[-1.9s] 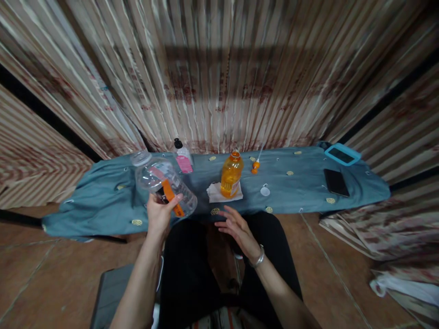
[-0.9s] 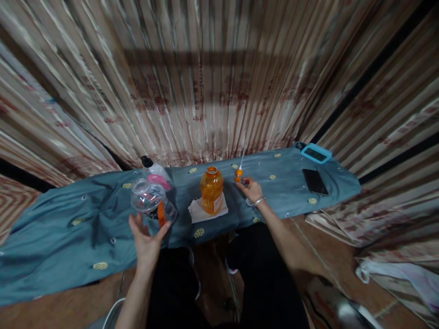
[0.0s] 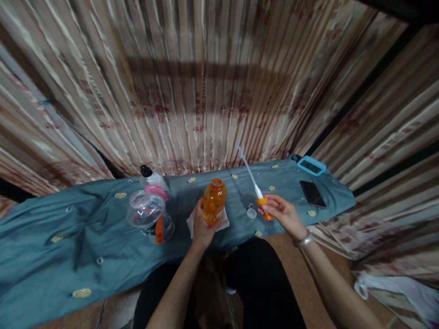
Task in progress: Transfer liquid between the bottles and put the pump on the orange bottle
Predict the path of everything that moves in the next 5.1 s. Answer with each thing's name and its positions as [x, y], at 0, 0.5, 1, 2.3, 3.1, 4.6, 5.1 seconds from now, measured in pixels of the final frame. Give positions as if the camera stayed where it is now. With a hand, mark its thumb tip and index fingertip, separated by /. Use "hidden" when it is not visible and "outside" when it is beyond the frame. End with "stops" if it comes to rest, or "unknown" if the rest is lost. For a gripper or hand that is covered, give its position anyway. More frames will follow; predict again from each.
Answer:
orange pump with dip tube: [262, 203] [324, 234] [324, 166] [213, 173] [218, 173] stops
right hand: [261, 203]/[258, 199] [331, 251]/[315, 223] [398, 53]/[357, 97] [210, 192]/[217, 179] [216, 187]/[213, 181] [213, 183]/[213, 176] [213, 182]/[212, 175]

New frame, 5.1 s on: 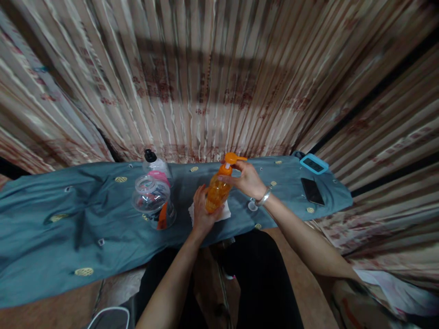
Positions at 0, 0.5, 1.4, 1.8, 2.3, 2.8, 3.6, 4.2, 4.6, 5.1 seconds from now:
right hand: [220, 172]/[219, 164] [223, 172]/[220, 163] [225, 176]/[221, 168] stops

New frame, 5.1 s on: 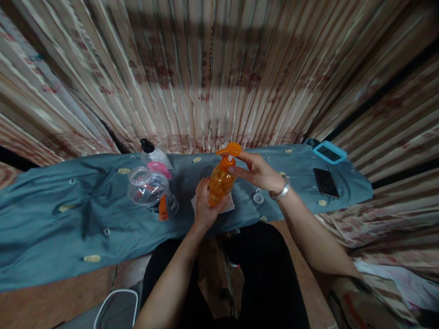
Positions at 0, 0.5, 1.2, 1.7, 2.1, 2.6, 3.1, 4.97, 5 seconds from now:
white tissue: [225, 206] [225, 206] [225, 206] [225, 206] [225, 206] [225, 206] [223, 208] [232, 177] [231, 175]
right hand: [225, 171]/[220, 159] [223, 170]/[221, 159] [220, 172]/[225, 157] [221, 172]/[224, 158] [220, 167]/[221, 162] [223, 169]/[227, 154] [225, 198]/[228, 193] [234, 171]/[229, 160] [234, 169]/[229, 159]

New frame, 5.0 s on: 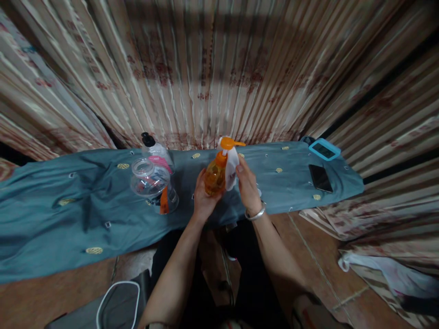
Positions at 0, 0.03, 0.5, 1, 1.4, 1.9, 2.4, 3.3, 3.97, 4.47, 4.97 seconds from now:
orange translucent bottle: [215, 175] [216, 176] [218, 174] [221, 174] [225, 178] [225, 178] [219, 172] [225, 176] [223, 176] [224, 182] [223, 182]
white tissue: [232, 168] [231, 166] [210, 156] [232, 158] [216, 153] [218, 155] [235, 164] [233, 186] [235, 171] [237, 167] hidden
left hand: [224, 189]/[209, 170] [224, 189]/[209, 170] [224, 190]/[207, 169] [235, 198]/[208, 173] [218, 175]/[201, 155] [221, 180]/[207, 160] [223, 184]/[210, 166] [225, 190]/[211, 168] [220, 180]/[204, 164] [211, 177]/[201, 164] [226, 194]/[208, 171]
right hand: [234, 164]/[229, 154] [233, 162]/[228, 152] [221, 144]/[217, 141] [209, 166]/[222, 153] [224, 152]/[220, 149] [223, 153]/[218, 149] [211, 183]/[233, 156] [221, 187]/[228, 178] [229, 163]/[228, 159] [228, 150]/[228, 146] unknown

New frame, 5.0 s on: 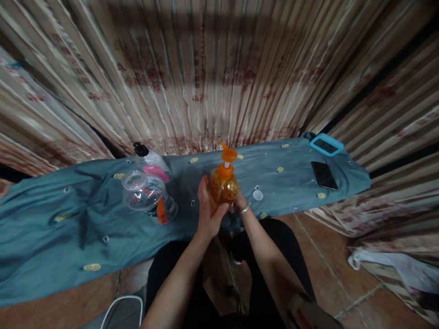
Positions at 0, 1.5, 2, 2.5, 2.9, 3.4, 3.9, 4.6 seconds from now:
orange translucent bottle: [222, 187] hidden [214, 180] [220, 182] [208, 184] [203, 181] [198, 179] [195, 178]
orange pump with dip tube: [228, 156] hidden [216, 151] [230, 154] [203, 141] [202, 144] [197, 142] [190, 140]
white tissue: hidden [212, 176] [226, 171] [227, 200] [224, 208] [226, 238] [228, 184] [228, 197]

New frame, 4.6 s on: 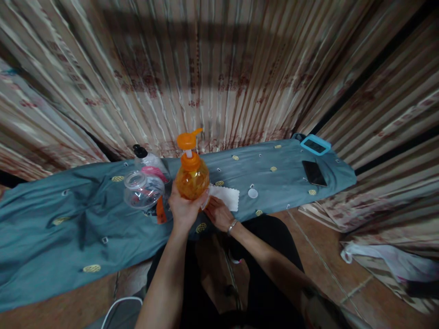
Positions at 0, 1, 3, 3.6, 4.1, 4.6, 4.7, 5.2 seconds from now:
orange translucent bottle: [193, 179] [224, 163] [234, 152] stops
orange pump with dip tube: [187, 143] [230, 132] [246, 121] stops
white tissue: [224, 196] [220, 201] [220, 201] [219, 197] [206, 204] [206, 204] [208, 205] [223, 209]
small bottle with pink contents and black cap: [152, 164] [152, 164] [152, 164] [152, 164] [152, 164] [151, 162] [163, 161] [211, 187]
right hand: [201, 212]/[200, 203] [220, 173]/[222, 167] [250, 187]/[254, 181] [200, 211]/[199, 202] [193, 199]/[192, 190] [141, 160]/[143, 152] [156, 158]/[159, 150] [208, 182]/[212, 175]

